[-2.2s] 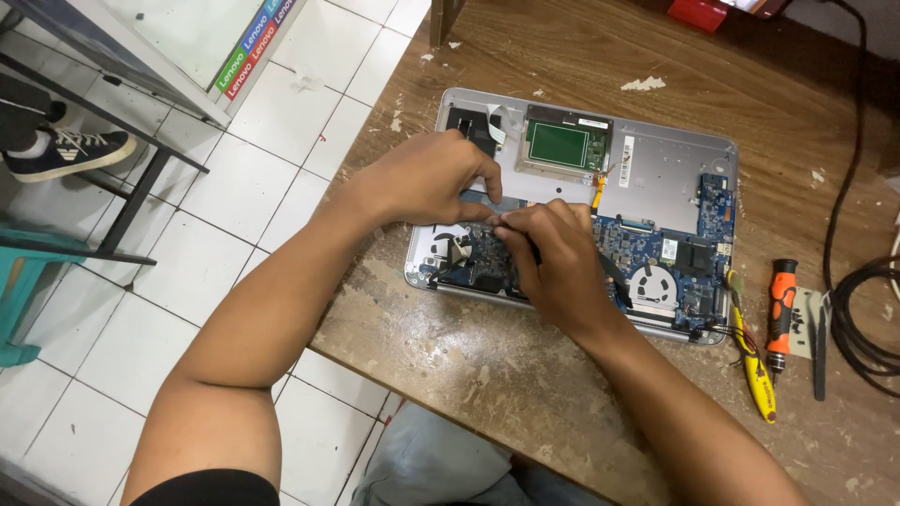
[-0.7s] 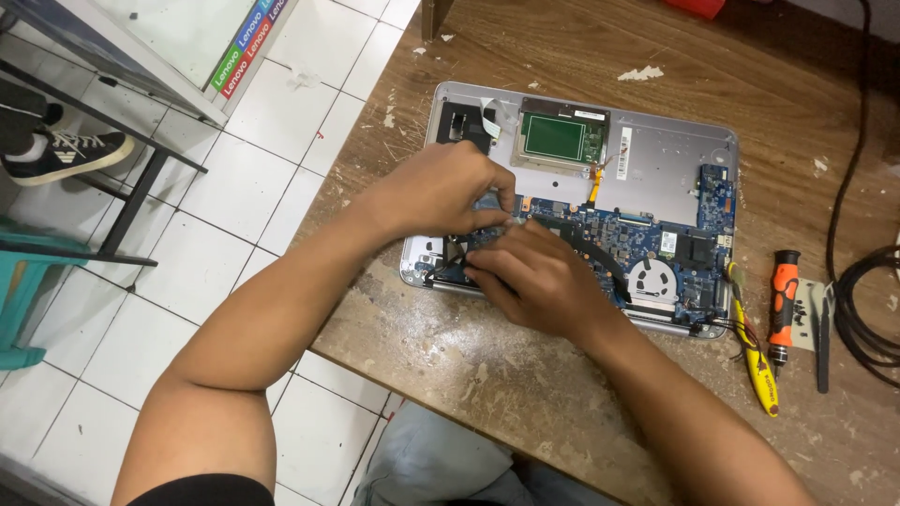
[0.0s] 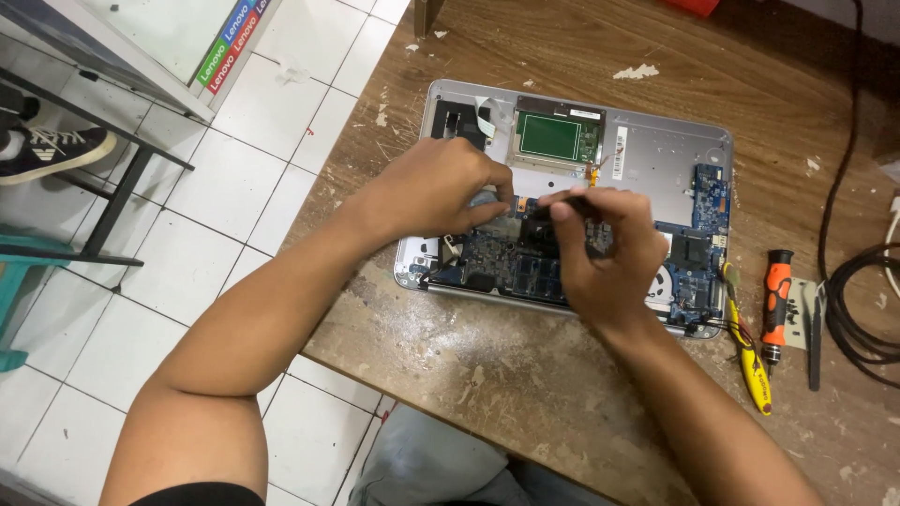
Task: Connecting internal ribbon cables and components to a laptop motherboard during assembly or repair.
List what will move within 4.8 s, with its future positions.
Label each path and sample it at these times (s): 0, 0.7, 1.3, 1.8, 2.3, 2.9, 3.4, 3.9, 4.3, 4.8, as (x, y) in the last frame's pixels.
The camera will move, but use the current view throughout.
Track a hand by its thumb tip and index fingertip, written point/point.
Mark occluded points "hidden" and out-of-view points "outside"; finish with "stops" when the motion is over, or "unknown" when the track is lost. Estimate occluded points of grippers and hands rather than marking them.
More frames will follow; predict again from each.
black curved heatsink pipe: (579, 225) (566, 231) (556, 238) (566, 230) (552, 237) (535, 237) hidden hidden hidden (548, 258)
left hand: (496, 215)/(494, 211) (488, 228)/(495, 218) (483, 237)/(492, 231) (481, 228)/(484, 228) (477, 215)/(470, 216) (476, 210)/(463, 217) (478, 208)/(462, 216) (478, 206)/(461, 215) (477, 205)/(464, 214) (488, 217)/(478, 221)
right hand: (556, 205)/(567, 200) (523, 227)/(530, 221) (516, 232)/(524, 227) (533, 212)/(547, 209) (505, 226)/(513, 222) (492, 221)/(500, 225) (502, 212)/(509, 226) (499, 218)/(510, 229) (497, 226)/(507, 231) (511, 243)/(518, 241)

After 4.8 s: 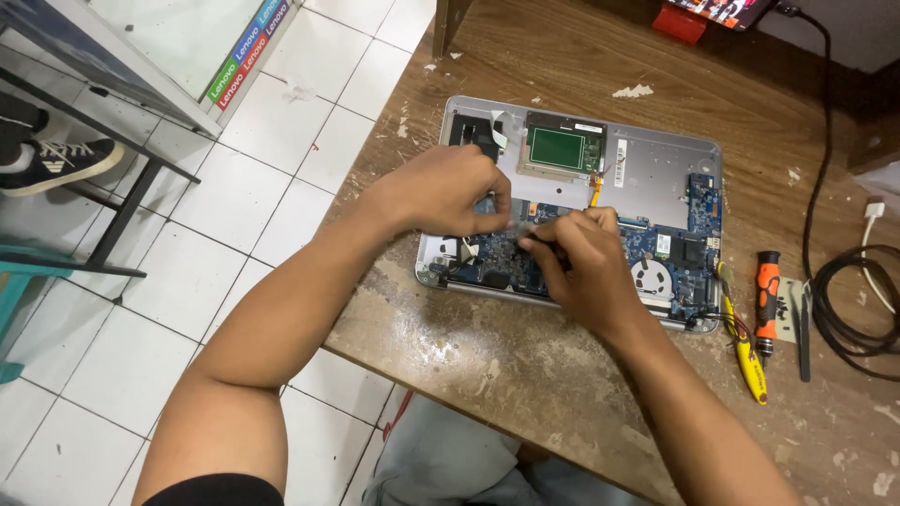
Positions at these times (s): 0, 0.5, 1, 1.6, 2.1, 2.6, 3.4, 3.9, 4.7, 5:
black curved heatsink pipe: (560, 256) (605, 281) hidden hidden hidden hidden hidden hidden hidden hidden
left hand: (504, 219)/(494, 223) (504, 226)/(502, 227) (509, 234)/(518, 236) (506, 243)/(520, 244) (506, 273)/(519, 262) (506, 284)/(515, 280) (501, 281)/(507, 280) (495, 286)/(500, 282) (503, 283)/(509, 275) (504, 282)/(514, 272)
right hand: (525, 243)/(532, 240) (565, 260)/(581, 262) (542, 260)/(547, 263) (538, 279)/(543, 277) (538, 283)/(542, 288) (552, 283)/(555, 300) (555, 282)/(557, 289) (552, 278)/(554, 283) (544, 284)/(544, 294) (550, 273)/(549, 282)

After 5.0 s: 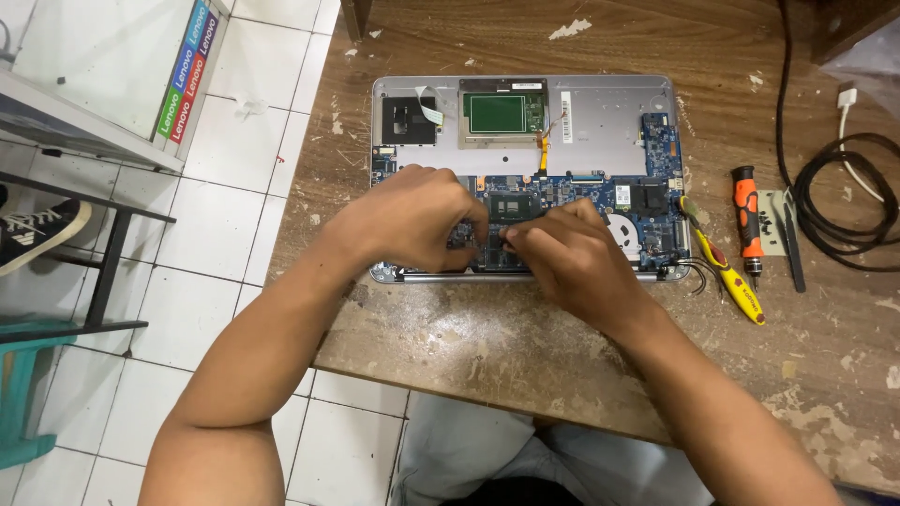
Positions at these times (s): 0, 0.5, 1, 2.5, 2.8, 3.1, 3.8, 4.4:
left hand: (470, 260)/(479, 246) (483, 226)/(490, 220) (502, 182)/(504, 187) (472, 242)/(477, 237) (462, 237)/(462, 233) (453, 241)/(454, 237) (463, 232)/(464, 232) (474, 222)/(480, 221)
right hand: (514, 240)/(514, 250) (503, 249)/(508, 251) (492, 237)/(497, 250) (498, 239)/(494, 228) (502, 231)/(496, 220) (488, 231)/(486, 226) (557, 224)/(563, 233) (565, 266)/(568, 260)

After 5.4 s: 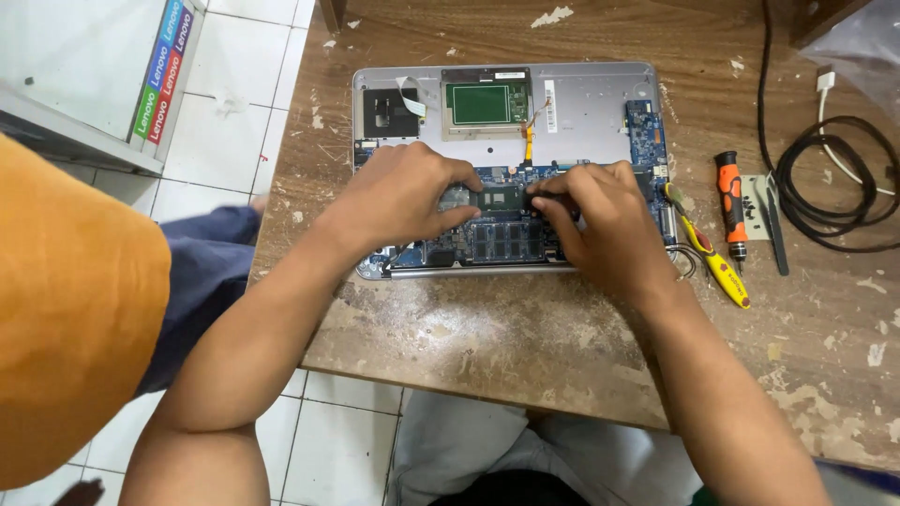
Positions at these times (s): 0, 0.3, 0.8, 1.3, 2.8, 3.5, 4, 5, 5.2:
black curved heatsink pipe: (562, 204) (567, 201) (560, 206) (562, 203) (567, 191) (549, 212) stops
left hand: (463, 221)/(469, 201) (465, 210)/(472, 198) (464, 207)/(472, 193) (462, 210)/(474, 196) (464, 215)/(467, 200) (475, 211)/(475, 200) (467, 214)/(476, 198) (514, 212)/(511, 187) (517, 210)/(508, 187)
right hand: (535, 200)/(543, 193) (537, 192)/(547, 187) (537, 203)/(548, 200) (546, 201)/(556, 194) (547, 190)/(557, 179) (522, 214)/(524, 189) (528, 213)/(525, 196) (525, 216)/(528, 193) (567, 185)/(556, 160)

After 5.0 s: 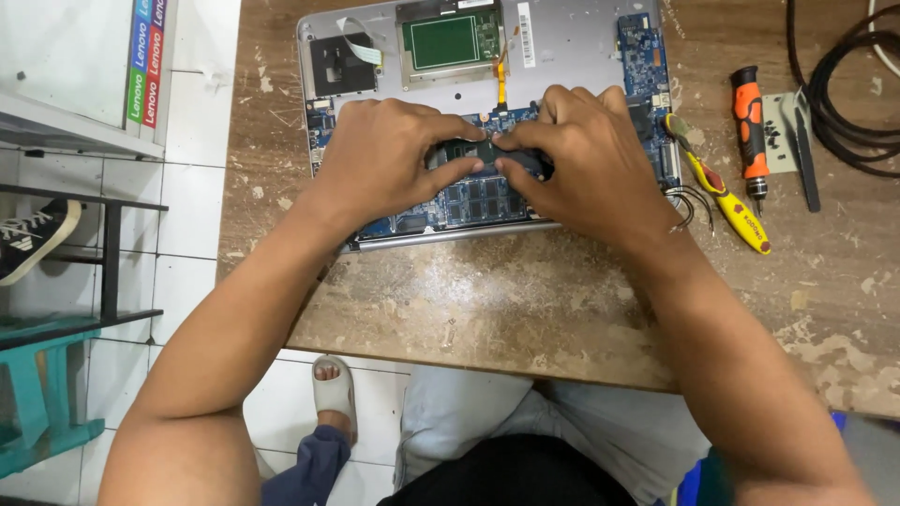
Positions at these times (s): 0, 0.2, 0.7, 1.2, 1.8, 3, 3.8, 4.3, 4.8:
black curved heatsink pipe: (515, 160) (521, 160) (527, 161) (534, 164) hidden hidden hidden hidden hidden
left hand: (486, 164)/(481, 136) (490, 162)/(479, 136) (499, 159)/(489, 132) (494, 162)/(467, 157) (493, 152)/(486, 139) (461, 130)/(457, 133) (475, 117)/(460, 129) (472, 114)/(459, 125) (463, 137)/(450, 134)
right hand: (501, 168)/(503, 141) (541, 126)/(526, 98) (594, 112)/(552, 52) (543, 142)/(535, 108) (515, 174)/(510, 165) (477, 220)/(464, 218) (442, 189)/(435, 189) (459, 180)/(449, 183) (498, 177)/(488, 163)

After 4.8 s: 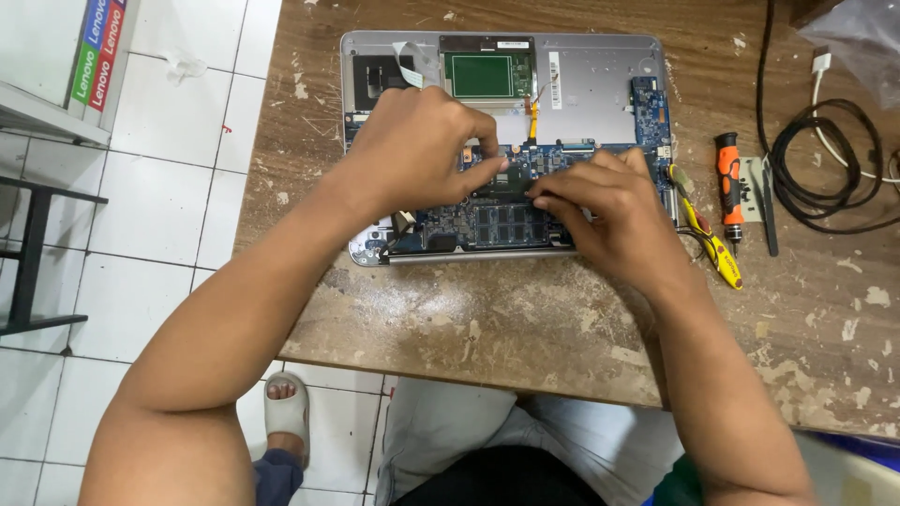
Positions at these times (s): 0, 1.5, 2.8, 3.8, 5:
left hand: (504, 166)/(489, 161) (469, 185)/(473, 181) (465, 190)/(463, 188) stops
right hand: (536, 206)/(529, 193) (538, 204)/(534, 194) (498, 227)/(490, 220) (480, 240)/(469, 233) (529, 245)/(515, 244)

